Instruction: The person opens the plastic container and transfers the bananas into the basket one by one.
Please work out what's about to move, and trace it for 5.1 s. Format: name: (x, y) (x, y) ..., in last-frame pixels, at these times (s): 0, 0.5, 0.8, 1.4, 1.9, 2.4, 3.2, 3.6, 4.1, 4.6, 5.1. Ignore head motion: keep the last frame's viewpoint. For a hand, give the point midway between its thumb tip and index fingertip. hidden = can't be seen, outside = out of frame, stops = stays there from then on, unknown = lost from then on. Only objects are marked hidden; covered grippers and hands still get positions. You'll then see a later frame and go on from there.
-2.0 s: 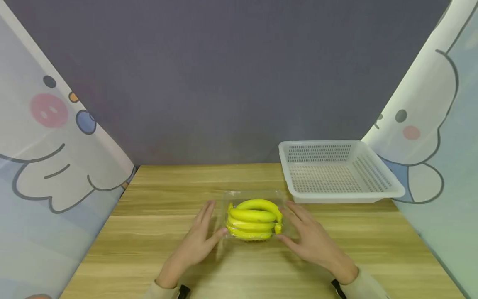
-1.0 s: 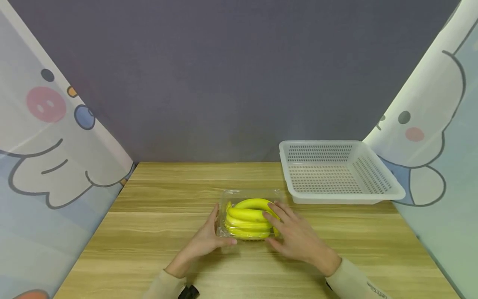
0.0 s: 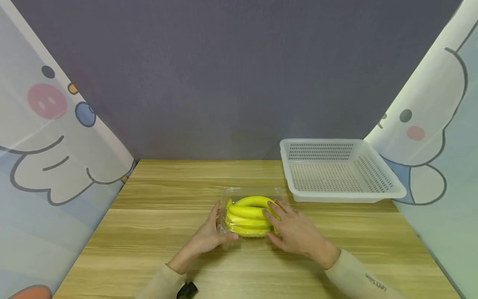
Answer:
clear plastic clamshell container: (253, 213) (253, 213) (254, 212) (253, 210) (254, 209) (254, 210) (254, 208) (254, 206) (254, 204) (254, 201) (253, 198)
right hand: (265, 227) (266, 227) (266, 223) (266, 212) (268, 200) (270, 194) (276, 184) (279, 177) (278, 169) (280, 160) (286, 158)

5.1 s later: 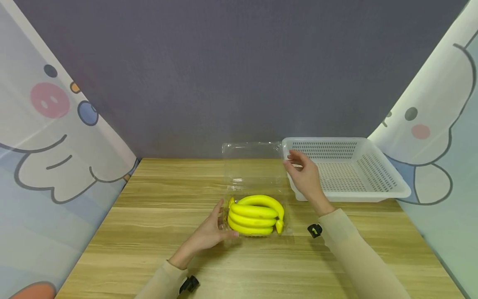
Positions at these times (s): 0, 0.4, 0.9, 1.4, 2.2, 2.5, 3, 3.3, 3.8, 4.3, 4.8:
right hand: (288, 157) (285, 163) (277, 170) (267, 184) (254, 208) (252, 216) (249, 221) (248, 221) (247, 222) (248, 217) (249, 213)

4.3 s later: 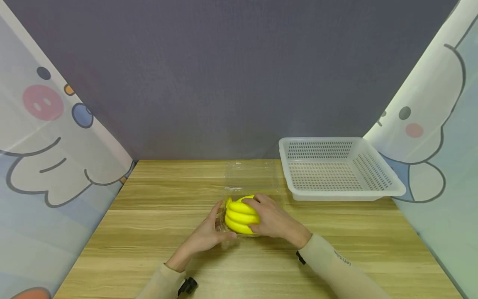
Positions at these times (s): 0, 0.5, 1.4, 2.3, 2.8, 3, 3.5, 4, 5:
bunch of three yellow bananas: (248, 218) (248, 214) (249, 206) (253, 197) (256, 188) (258, 184) (264, 177) (269, 172) (284, 163)
right hand: (246, 218) (246, 214) (249, 205) (254, 195) (261, 186) (263, 183) (269, 175) (273, 170) (290, 160)

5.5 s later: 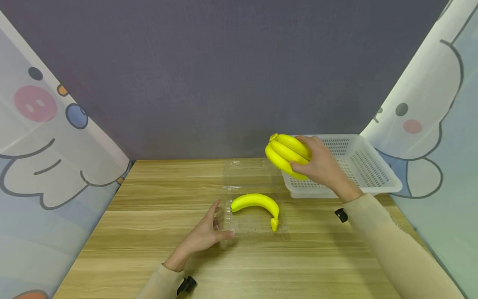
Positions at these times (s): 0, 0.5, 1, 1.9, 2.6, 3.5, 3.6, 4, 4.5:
bunch of three yellow bananas: (289, 156) (296, 152) (305, 149) (324, 155) (334, 161) (345, 173) stops
right hand: (295, 151) (305, 148) (316, 144) (337, 148) (349, 156) (357, 169) (357, 169) (359, 167) (360, 157)

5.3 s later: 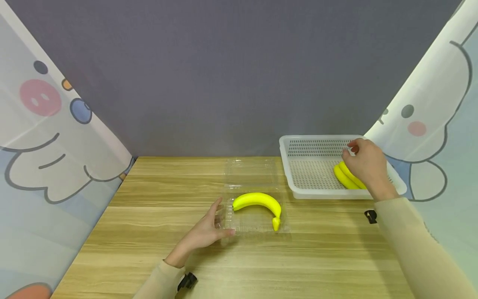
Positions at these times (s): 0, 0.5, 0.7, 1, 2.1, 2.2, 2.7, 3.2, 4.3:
right hand: (352, 149) (345, 149) (342, 151) (336, 154) (309, 173) (306, 175) (293, 179) (281, 183) (260, 189)

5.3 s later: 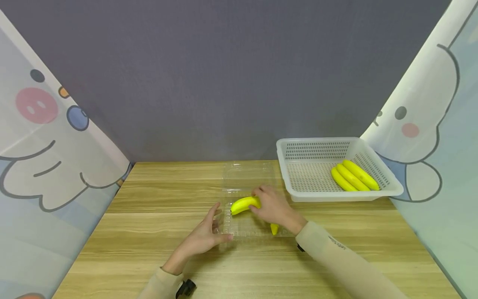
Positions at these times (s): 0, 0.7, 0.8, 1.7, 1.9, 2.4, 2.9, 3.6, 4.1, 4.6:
single yellow banana: (256, 203) (254, 204) (254, 205) (249, 210) (249, 210) (249, 209) (249, 210) (248, 206) (250, 203) (250, 199)
right hand: (250, 205) (247, 207) (246, 208) (238, 216) (238, 216) (236, 216) (236, 217) (236, 213) (239, 208) (239, 203)

